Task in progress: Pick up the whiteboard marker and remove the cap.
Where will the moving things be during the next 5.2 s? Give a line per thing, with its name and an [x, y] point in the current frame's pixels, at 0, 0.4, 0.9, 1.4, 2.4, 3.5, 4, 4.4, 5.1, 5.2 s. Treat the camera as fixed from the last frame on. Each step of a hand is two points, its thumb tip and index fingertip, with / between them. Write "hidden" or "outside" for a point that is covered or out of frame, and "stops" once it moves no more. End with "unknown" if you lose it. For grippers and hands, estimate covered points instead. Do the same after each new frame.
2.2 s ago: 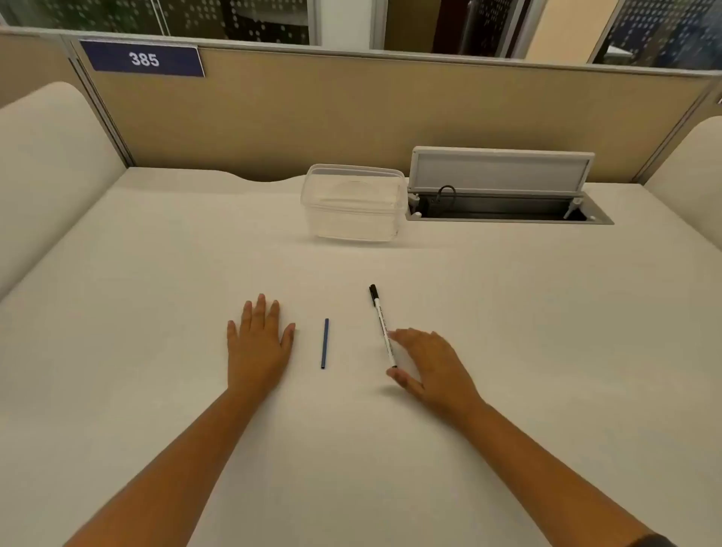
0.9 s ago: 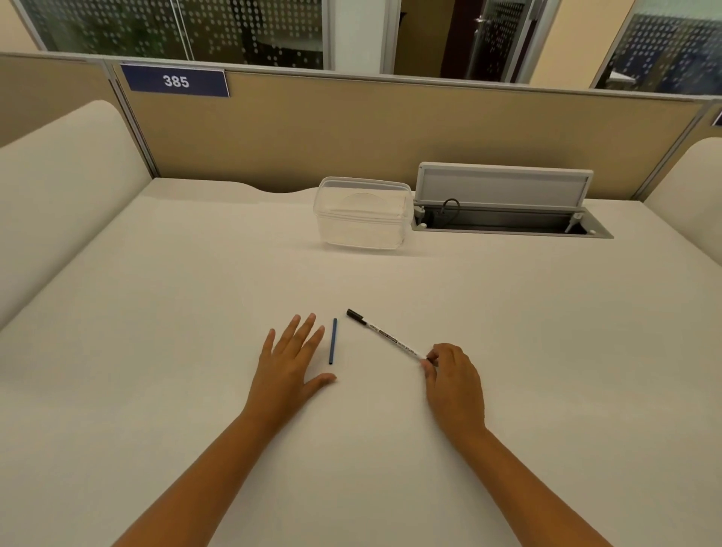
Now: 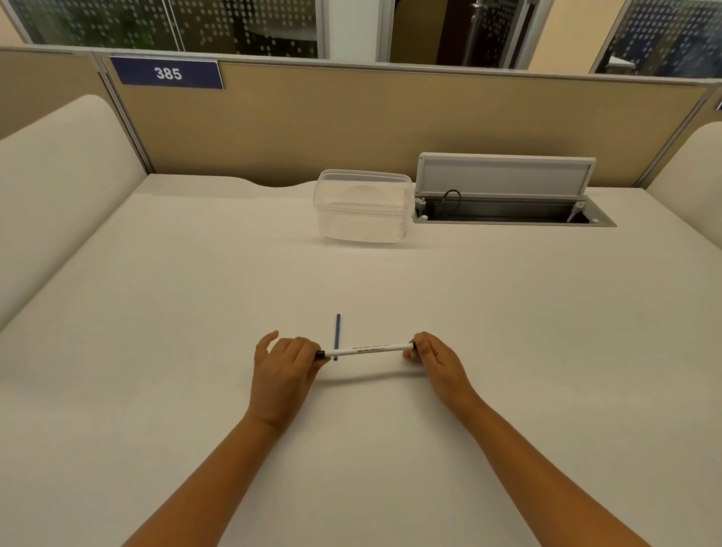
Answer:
white marker with black cap: [363, 351] [368, 347] [361, 359] [366, 334] [366, 282] [353, 290] [384, 290] [364, 285] [364, 292] [372, 287]
left hand: [323, 343]/[310, 353] [328, 346]/[314, 352] [322, 346]/[315, 344] [334, 325]/[335, 323] [380, 297]/[381, 294] [367, 304]/[368, 303] [379, 311]/[394, 302] [373, 307]/[377, 304] [373, 306]/[384, 299] [377, 301]/[392, 295]
right hand: [417, 337]/[409, 355] [424, 328]/[415, 349] [406, 367]/[402, 365] [398, 341]/[399, 337] [374, 334]/[368, 344] [371, 337]/[368, 364] [371, 334]/[363, 353] [374, 337]/[371, 361] [374, 342]/[375, 359] [373, 336]/[369, 359]

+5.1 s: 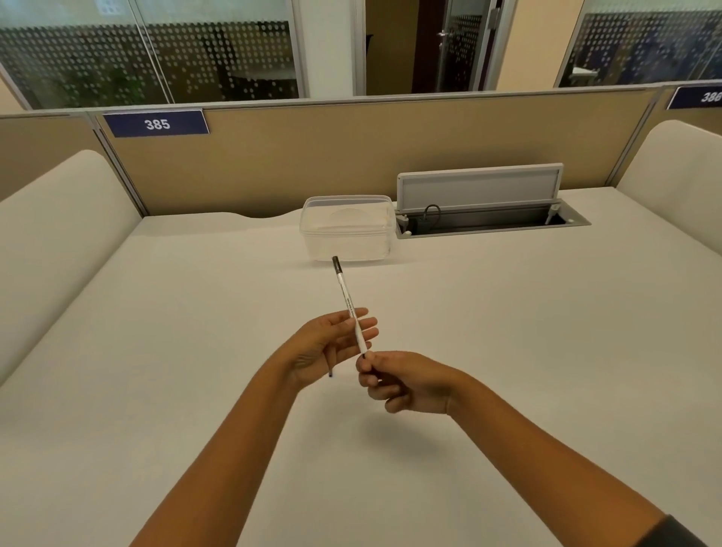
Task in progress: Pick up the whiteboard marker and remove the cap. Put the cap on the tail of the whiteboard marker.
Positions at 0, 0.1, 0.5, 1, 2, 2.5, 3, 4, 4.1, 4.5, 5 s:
white marker with black cap: [350, 308] [357, 302] [335, 305] [346, 350] [377, 361] [382, 345] [388, 359] [383, 331] [374, 330] [377, 355] [377, 344]
left hand: [359, 320]/[369, 312] [361, 314]/[375, 308] [365, 310]/[358, 306] [369, 352]/[359, 335] [391, 328]/[382, 361] [384, 332]/[397, 355] [363, 282]/[396, 288] [349, 286]/[374, 298] [352, 283]/[377, 296] [350, 292]/[373, 305] [353, 282]/[373, 291]
right hand: [362, 354]/[363, 369] [359, 348]/[356, 369] [380, 319]/[369, 346] [391, 303]/[398, 341] [403, 289]/[407, 329] [387, 309]/[375, 326] unknown

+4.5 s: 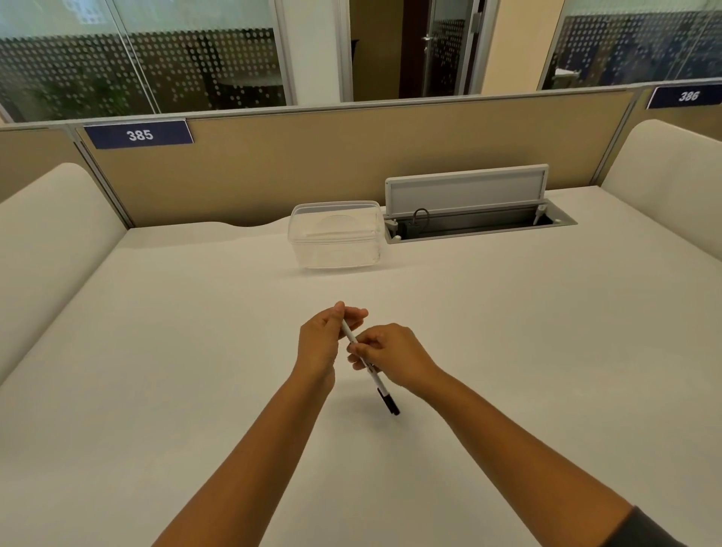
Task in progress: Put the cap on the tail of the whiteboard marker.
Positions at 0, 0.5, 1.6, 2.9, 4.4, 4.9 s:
white marker with black cap: [368, 364] [368, 353] [390, 340] [406, 339] stops
left hand: [338, 301]/[362, 314] [341, 292]/[361, 300] [343, 315]/[363, 318] [356, 332]/[356, 355] stops
right hand: [350, 344]/[347, 349] [348, 343]/[349, 337] [385, 332]/[377, 337] [402, 334]/[402, 326] [402, 333]/[403, 325] [397, 330]/[398, 323]

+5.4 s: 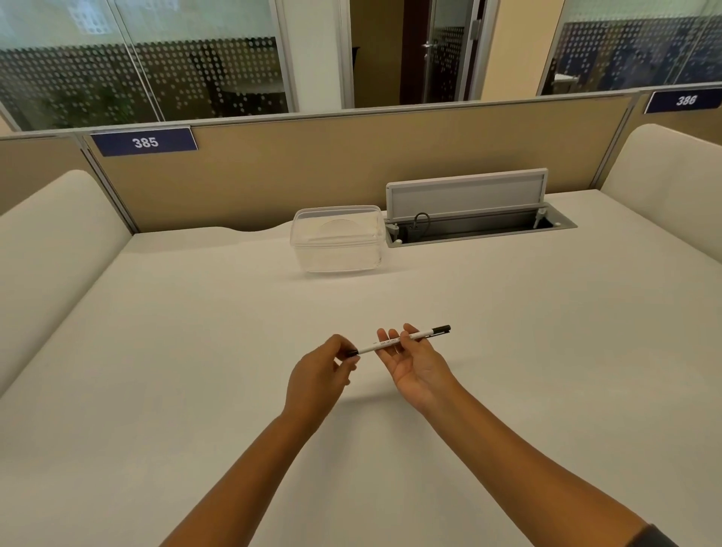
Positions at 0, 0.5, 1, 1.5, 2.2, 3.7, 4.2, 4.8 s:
white marker with black cap: [400, 341] [400, 341] [410, 347] [411, 345] [407, 342] [409, 345] [409, 347] [410, 358]
small black end plug: [352, 353] [358, 357] [365, 361] [369, 361] hidden [374, 360] hidden hidden
left hand: [358, 356]/[354, 354] [356, 348]/[351, 366] [375, 361]/[362, 360] [377, 365]/[360, 348] [372, 365]/[356, 374] [380, 374]/[364, 368] [378, 373]/[367, 376] [383, 376]/[370, 383]
right hand: [394, 334]/[397, 328] [395, 333]/[397, 328] [407, 339]/[410, 335] [409, 337]/[408, 330] [406, 336]/[406, 333] [407, 337]/[405, 337] [405, 339]/[404, 338] [407, 350]/[405, 344]

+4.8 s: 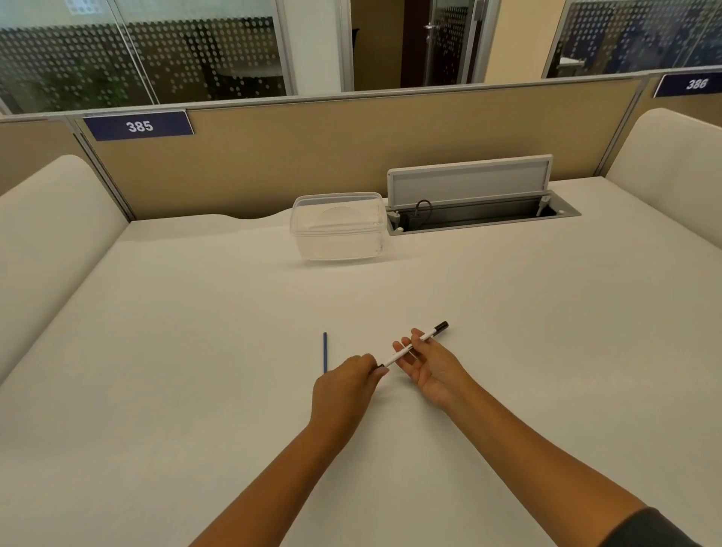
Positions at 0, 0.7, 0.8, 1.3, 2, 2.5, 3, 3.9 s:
left hand: [385, 364]/[372, 372] [388, 368]/[376, 381] [393, 377]/[378, 379] [385, 365]/[370, 389] [380, 385]/[374, 384] [377, 370]/[377, 379] [377, 382]/[373, 386] [387, 378]/[383, 383]
right hand: [409, 339]/[406, 333] [407, 335]/[404, 333] [407, 336]/[404, 333] [405, 338]/[403, 336] [408, 334]/[404, 328] [410, 333]/[403, 327] [395, 331]/[393, 339] [401, 345]/[395, 337]

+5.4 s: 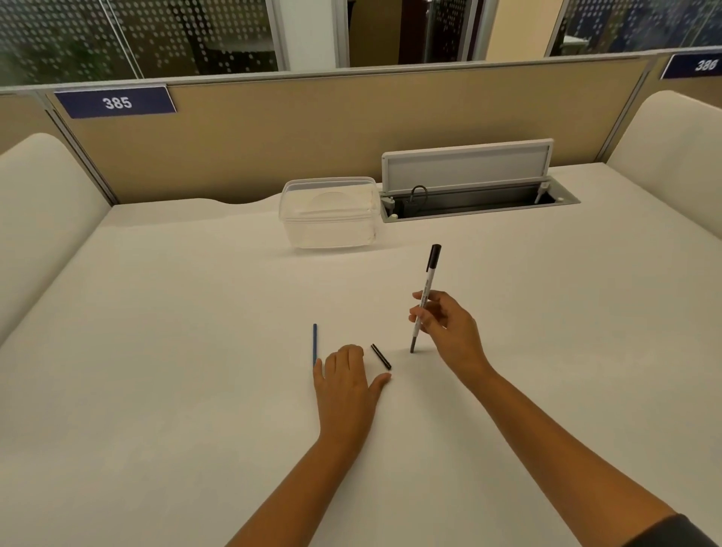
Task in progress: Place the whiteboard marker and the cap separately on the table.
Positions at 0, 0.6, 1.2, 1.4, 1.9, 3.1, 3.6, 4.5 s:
white marker with black cap: [425, 294] [460, 228] [445, 304] [445, 304] [445, 304] [445, 304] [445, 304] [454, 318]
thin blue ink refill: [413, 345] [414, 332] [414, 332] [414, 332] [415, 335] hidden [335, 208] [335, 208]
thin blue ink refill: [315, 346] [315, 346] [315, 346] [315, 346] [315, 346] [315, 346] [315, 346] [291, 348]
left hand: [387, 371]/[360, 355] [391, 370]/[372, 331] [388, 369]/[369, 333] [388, 368]/[363, 333] [387, 368]/[362, 333] [387, 380]/[370, 368] [387, 380]/[369, 370] [352, 363]/[341, 344]
right hand: [415, 307]/[414, 296] [450, 245]/[450, 233] [429, 328]/[438, 296] [409, 341]/[409, 303] [404, 361]/[401, 303] [339, 193]/[374, 185] [326, 167]/[358, 158] [443, 322]/[468, 311]

